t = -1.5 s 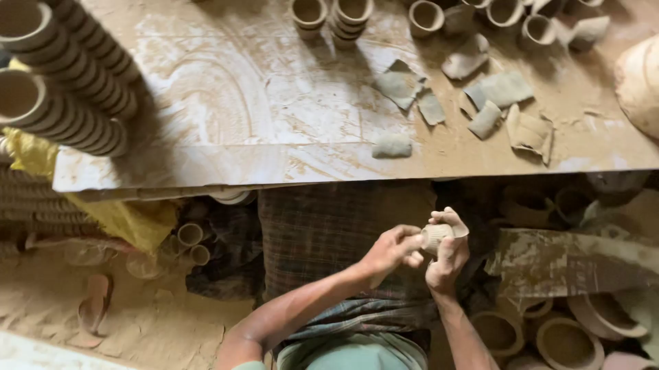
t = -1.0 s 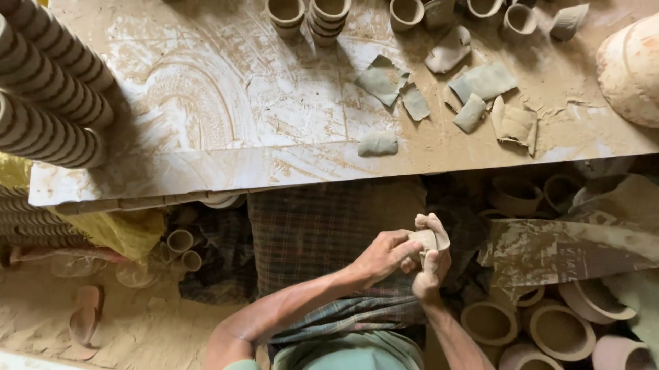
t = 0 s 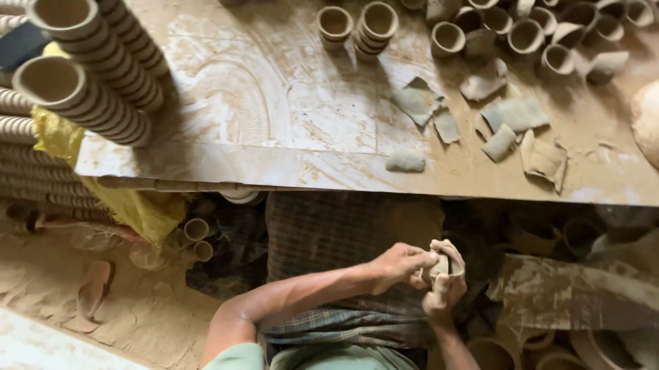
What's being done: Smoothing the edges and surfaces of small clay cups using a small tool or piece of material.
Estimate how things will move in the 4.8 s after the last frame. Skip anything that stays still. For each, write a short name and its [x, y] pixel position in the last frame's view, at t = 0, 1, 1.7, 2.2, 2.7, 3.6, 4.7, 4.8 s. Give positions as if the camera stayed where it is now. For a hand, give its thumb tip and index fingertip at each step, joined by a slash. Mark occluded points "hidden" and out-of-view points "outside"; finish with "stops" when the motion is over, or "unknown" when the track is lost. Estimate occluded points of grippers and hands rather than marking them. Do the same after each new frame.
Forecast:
small clay cup: [437, 267] [436, 262] [449, 270] [442, 261] [446, 262] [442, 253] stops
dusty beige sandpaper piece: [453, 261] [453, 252] [470, 267] [465, 252] [465, 259] [462, 245] [467, 254] [462, 250]
left hand: [434, 256]/[437, 268] [419, 274]/[444, 259] [446, 279]/[448, 255] [431, 280]/[460, 260] [444, 272]/[444, 247] [430, 275]/[442, 239] [433, 262]/[435, 236] [437, 264]/[438, 240]
right hand: [446, 278]/[444, 246] [462, 260]/[446, 238] [475, 284]/[468, 249] [476, 259]/[457, 240] [466, 275]/[460, 242] [471, 259]/[453, 227] [468, 269]/[457, 235] [459, 270]/[450, 236]

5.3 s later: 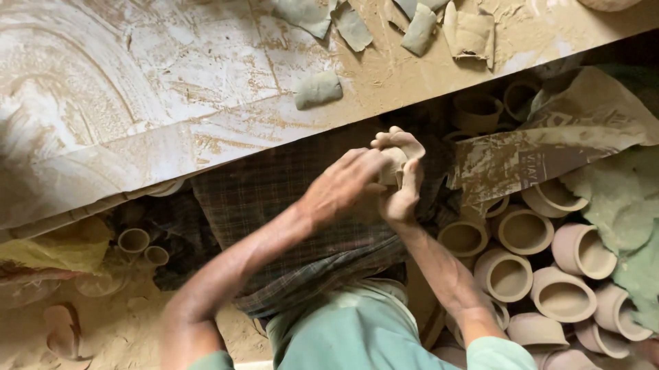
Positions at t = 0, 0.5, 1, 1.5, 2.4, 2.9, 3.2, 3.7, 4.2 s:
small clay cup: [390, 165] [377, 164] [382, 161] [382, 164] [369, 163] [364, 165] [357, 161] [360, 171] [361, 159]
dusty beige sandpaper piece: [411, 150] [391, 151] [396, 153] [402, 152] [383, 164] [376, 161] [402, 166] [365, 180] [393, 164]
left hand: [381, 189]/[387, 155] [359, 191]/[384, 172] [371, 185]/[390, 160] [389, 181]/[379, 146] [374, 162]/[373, 152] [361, 150]/[373, 158] [344, 139]/[360, 163] [348, 144]/[374, 156] [343, 137]/[367, 150]
right hand: [417, 157]/[392, 136] [401, 156]/[375, 139] [416, 162]/[372, 148] [419, 164]/[386, 143] [369, 213]/[372, 158] [368, 186]/[376, 145] [399, 175]/[413, 139] [358, 208]/[367, 158] [396, 182]/[394, 155]

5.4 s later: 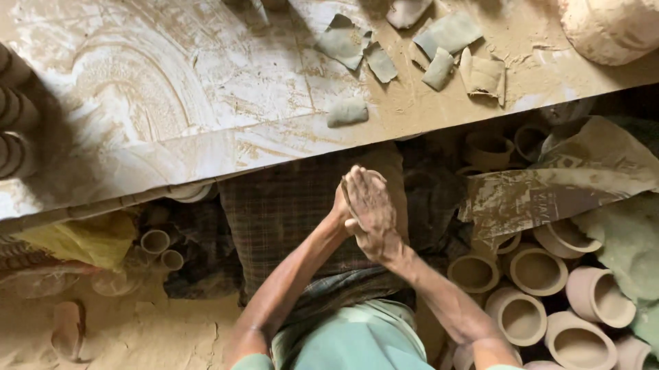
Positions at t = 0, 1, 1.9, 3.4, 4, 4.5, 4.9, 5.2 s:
small clay cup: hidden [366, 198] [376, 196] [365, 186] [365, 196] [373, 194] [381, 192] [386, 190]
dusty beige sandpaper piece: [349, 197] [365, 165] [392, 184] [380, 206] [377, 194] [379, 187] [380, 182] [410, 196]
left hand: [368, 178]/[379, 181] [364, 171]/[381, 186] [374, 185]/[376, 186] [371, 172]/[367, 174] [361, 174]/[377, 184] [368, 184]/[385, 192] [374, 181]/[379, 190] [393, 187]/[380, 188]
right hand: [350, 222]/[351, 177] [369, 194]/[367, 151] [400, 196]/[385, 180] [406, 185]/[371, 171] [383, 214]/[383, 170] [354, 222]/[357, 177] [372, 201]/[375, 163] [421, 186]/[404, 187]

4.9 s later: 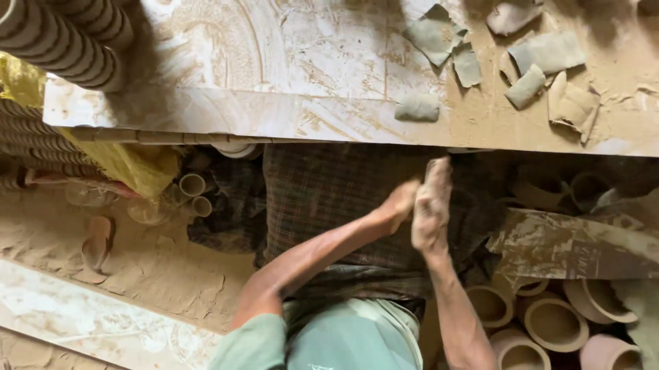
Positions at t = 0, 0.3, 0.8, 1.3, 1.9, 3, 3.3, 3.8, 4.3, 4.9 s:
small clay cup: [432, 195] [441, 195] [448, 207] [410, 203] [377, 230] [380, 220] [390, 225] [392, 244] [388, 258] [233, 214]
dusty beige sandpaper piece: [435, 185] [456, 208] [458, 223] [435, 222] [426, 227] [448, 208] [447, 200] [450, 223] [443, 226] [443, 224]
left hand: [422, 183]/[425, 194] [449, 193]/[435, 191] [462, 205]/[451, 199] [414, 180]/[417, 184] [398, 216]/[397, 225] [393, 215]/[388, 210] [400, 219]/[394, 215] [402, 233]/[396, 231] [397, 245]/[397, 245] [222, 191]/[237, 185]
right hand: [421, 201]/[434, 165] [471, 202]/[454, 197] [479, 204]/[451, 194] [455, 219]/[425, 197] [458, 219]/[428, 196] [474, 204]/[447, 194] [470, 191]/[450, 189] [474, 216]/[461, 230] [468, 217]/[455, 218] [467, 216]/[454, 212]

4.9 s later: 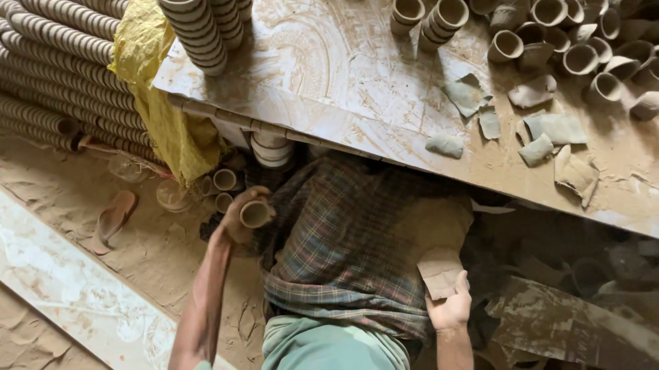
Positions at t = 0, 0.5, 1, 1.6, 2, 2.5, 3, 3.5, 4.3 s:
small clay cup: [255, 214] hidden hidden hidden hidden hidden hidden hidden [306, 200]
left hand: [254, 190]/[267, 191] [307, 208]/[302, 208] [279, 194]/[274, 189] [263, 177]/[248, 177] [318, 192]/[315, 193] [295, 165]/[287, 155] [337, 159]/[331, 150] [296, 167]/[294, 157] [305, 174]/[314, 179]
right hand: [465, 271]/[452, 265] [468, 275]/[455, 266] [467, 273]/[454, 262] [465, 272]/[453, 264] [468, 278]/[456, 269] [474, 282]/[461, 274] [466, 281]/[450, 269] [466, 278]/[453, 277] [458, 268]/[452, 276]

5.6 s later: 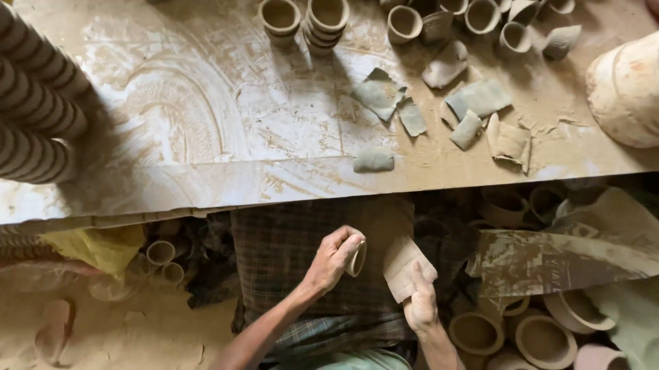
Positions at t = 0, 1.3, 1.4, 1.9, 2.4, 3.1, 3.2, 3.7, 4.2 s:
dusty beige sandpaper piece: [408, 268] [402, 269] [400, 262] [401, 263] [399, 260] [395, 260] [395, 261] [394, 260] [396, 254]
left hand: [359, 236]/[363, 246] [355, 239]/[361, 250] [354, 235]/[359, 243] [353, 239]/[359, 247] [359, 236]/[362, 241] [371, 243]/[370, 245] stops
right hand: [416, 264]/[400, 254] [409, 262]/[396, 249] [408, 263]/[397, 250] [408, 259]/[399, 246] [407, 258]/[397, 245] [414, 254]/[393, 243] [411, 254]/[392, 243] [411, 254]/[391, 243] [411, 248]/[391, 239]

